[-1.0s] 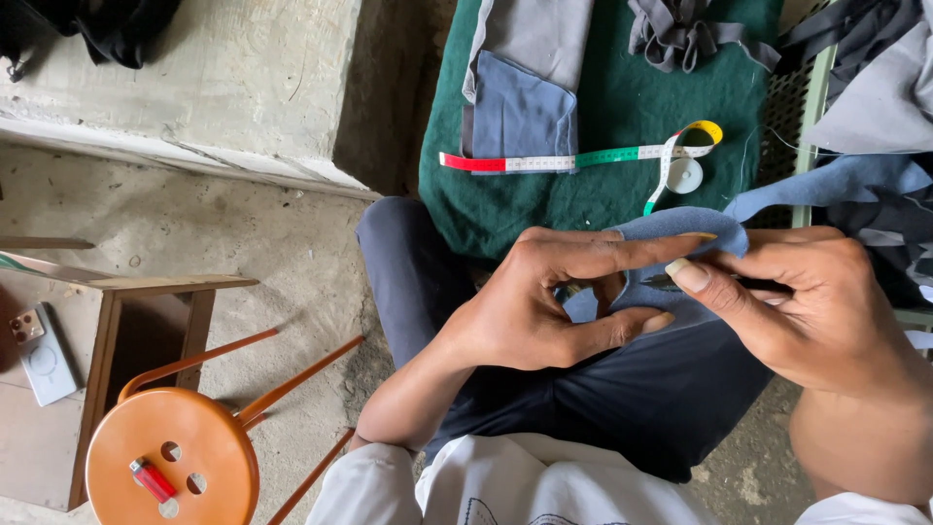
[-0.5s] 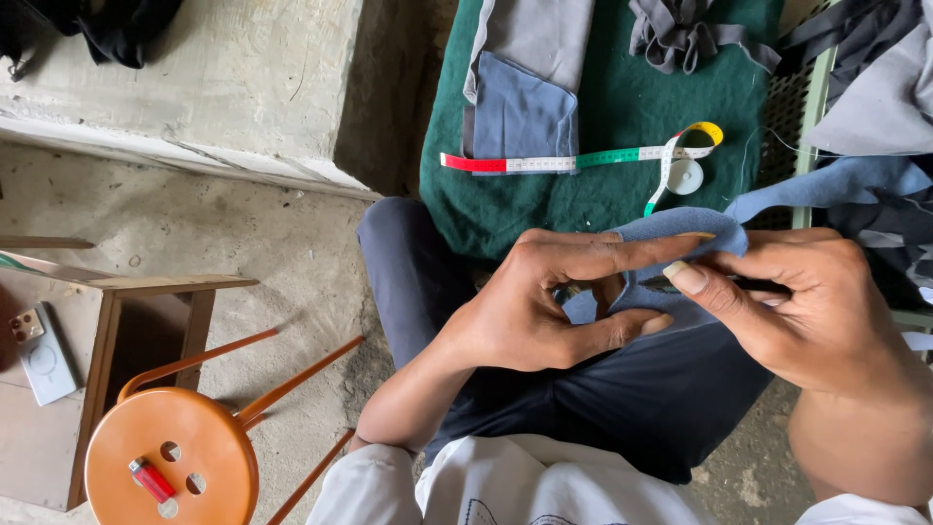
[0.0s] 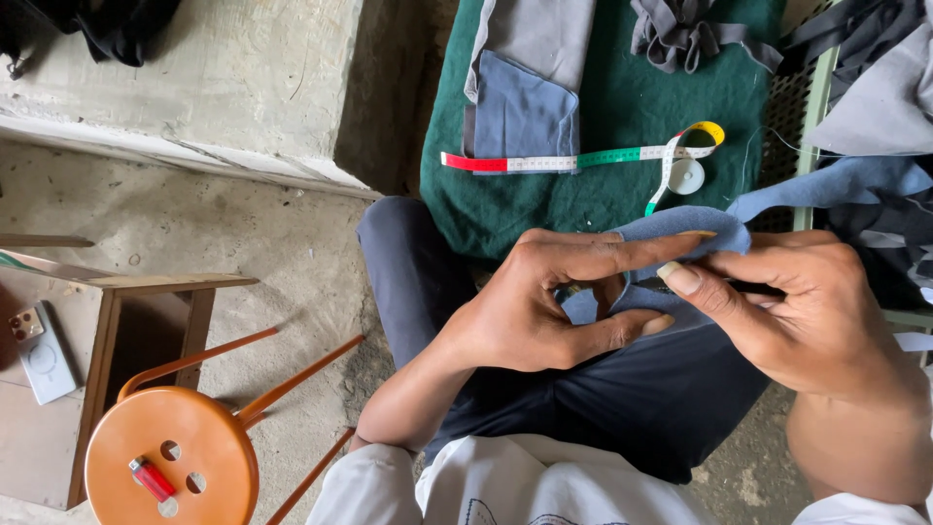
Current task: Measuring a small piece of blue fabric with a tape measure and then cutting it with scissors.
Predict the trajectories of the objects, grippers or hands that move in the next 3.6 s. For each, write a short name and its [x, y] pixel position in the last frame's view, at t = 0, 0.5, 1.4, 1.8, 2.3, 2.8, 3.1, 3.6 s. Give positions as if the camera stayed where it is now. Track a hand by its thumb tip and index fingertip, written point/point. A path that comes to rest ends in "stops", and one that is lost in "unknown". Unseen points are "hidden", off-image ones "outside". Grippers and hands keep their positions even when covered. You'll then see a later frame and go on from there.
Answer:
small blue fabric piece: [663, 262] [663, 263] [665, 264] [645, 271] [632, 245] [707, 224] [694, 202] [573, 220]
small metal thread snips: [736, 286] [736, 286] [738, 287] [755, 270] [743, 264] [840, 237] [820, 217] [644, 210]
left hand: [659, 322]/[691, 240] [658, 324]/[688, 238] [665, 323]/[702, 238] [643, 297]/[649, 202] [606, 233]/[605, 173] [661, 193]/[674, 186] [584, 180]/[639, 198] [545, 204]/[543, 219]
right hand: [676, 279]/[689, 294] [677, 276]/[705, 308] [677, 279]/[701, 305] [738, 304]/[703, 254] [688, 253]/[695, 279] [777, 222]/[803, 247] [766, 199]/[782, 222] [624, 202]/[645, 227]

